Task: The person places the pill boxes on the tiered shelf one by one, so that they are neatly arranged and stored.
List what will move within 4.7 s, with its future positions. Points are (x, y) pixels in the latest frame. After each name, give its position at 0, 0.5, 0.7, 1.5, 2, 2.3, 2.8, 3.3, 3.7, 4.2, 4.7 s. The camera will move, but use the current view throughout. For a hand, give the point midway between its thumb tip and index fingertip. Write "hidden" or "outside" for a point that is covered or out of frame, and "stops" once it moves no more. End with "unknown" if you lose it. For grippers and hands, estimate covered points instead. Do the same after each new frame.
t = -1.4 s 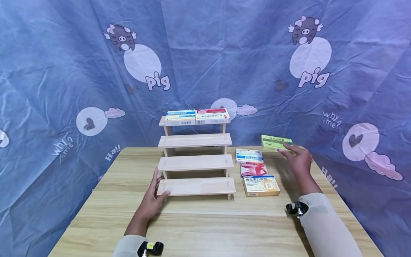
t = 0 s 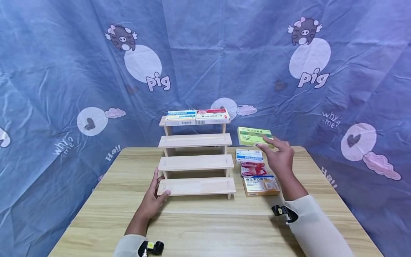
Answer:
green pill box: (255, 136) (243, 140) (238, 141) (214, 142) (201, 142) (193, 141) (183, 140) (179, 139) stops
right hand: (267, 140) (254, 143) (250, 145) (223, 146) (209, 145) (200, 144) (189, 142) stops

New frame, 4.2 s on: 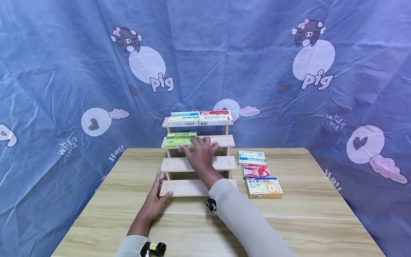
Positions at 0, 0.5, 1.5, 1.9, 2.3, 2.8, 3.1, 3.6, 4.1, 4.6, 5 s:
right hand: (188, 142) (190, 142) (202, 146) (211, 147) (222, 148) (235, 151) (241, 154) (250, 158) (259, 165) (269, 172) (274, 179)

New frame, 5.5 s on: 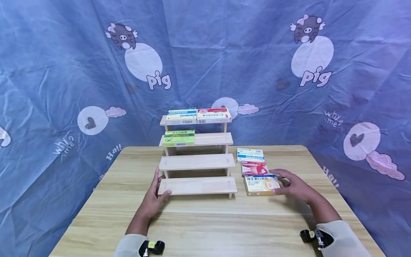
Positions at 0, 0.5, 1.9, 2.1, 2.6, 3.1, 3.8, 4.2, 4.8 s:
orange and white vitamin D box: (262, 185) (262, 185) (262, 188) (262, 188) (264, 190) (265, 187) (267, 179) (267, 176) (264, 167)
right hand: (276, 184) (277, 187) (279, 190) (279, 190) (280, 189) (282, 187) (284, 180) (285, 178) (283, 173)

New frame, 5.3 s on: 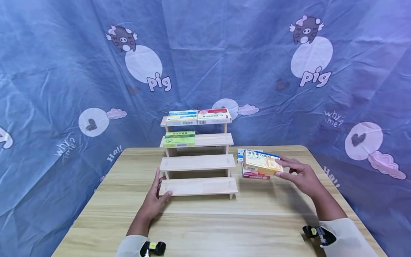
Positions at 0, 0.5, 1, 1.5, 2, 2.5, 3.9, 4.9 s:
orange and white vitamin D box: (263, 162) (258, 155) (250, 148) (239, 143) (230, 138) (225, 136) (215, 137) (214, 137)
right hand: (282, 168) (278, 160) (267, 151) (256, 144) (246, 140) (240, 137) (229, 136) (230, 135)

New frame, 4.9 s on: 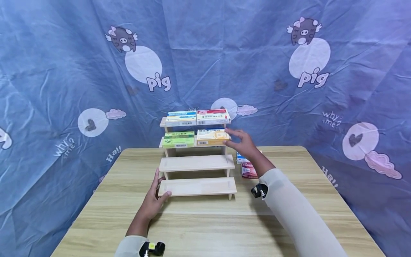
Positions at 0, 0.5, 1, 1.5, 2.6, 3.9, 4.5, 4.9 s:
right hand: (229, 135) (241, 131) (251, 135) (259, 140) (267, 161) (269, 170) stops

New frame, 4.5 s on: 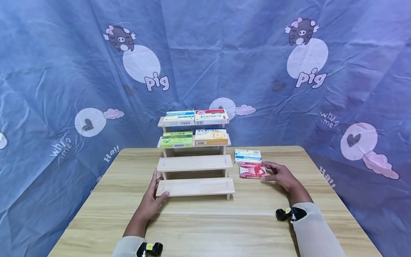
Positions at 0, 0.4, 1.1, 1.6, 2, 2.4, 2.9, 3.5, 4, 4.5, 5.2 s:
red pill box: (252, 170) (253, 170) (253, 170) (253, 171) (254, 172) (254, 172) (254, 171) (256, 163) (257, 155) (250, 155) (228, 162)
right hand: (267, 171) (266, 172) (267, 174) (267, 176) (268, 176) (269, 175) (270, 175) (271, 167) (273, 161) (266, 158) (245, 165)

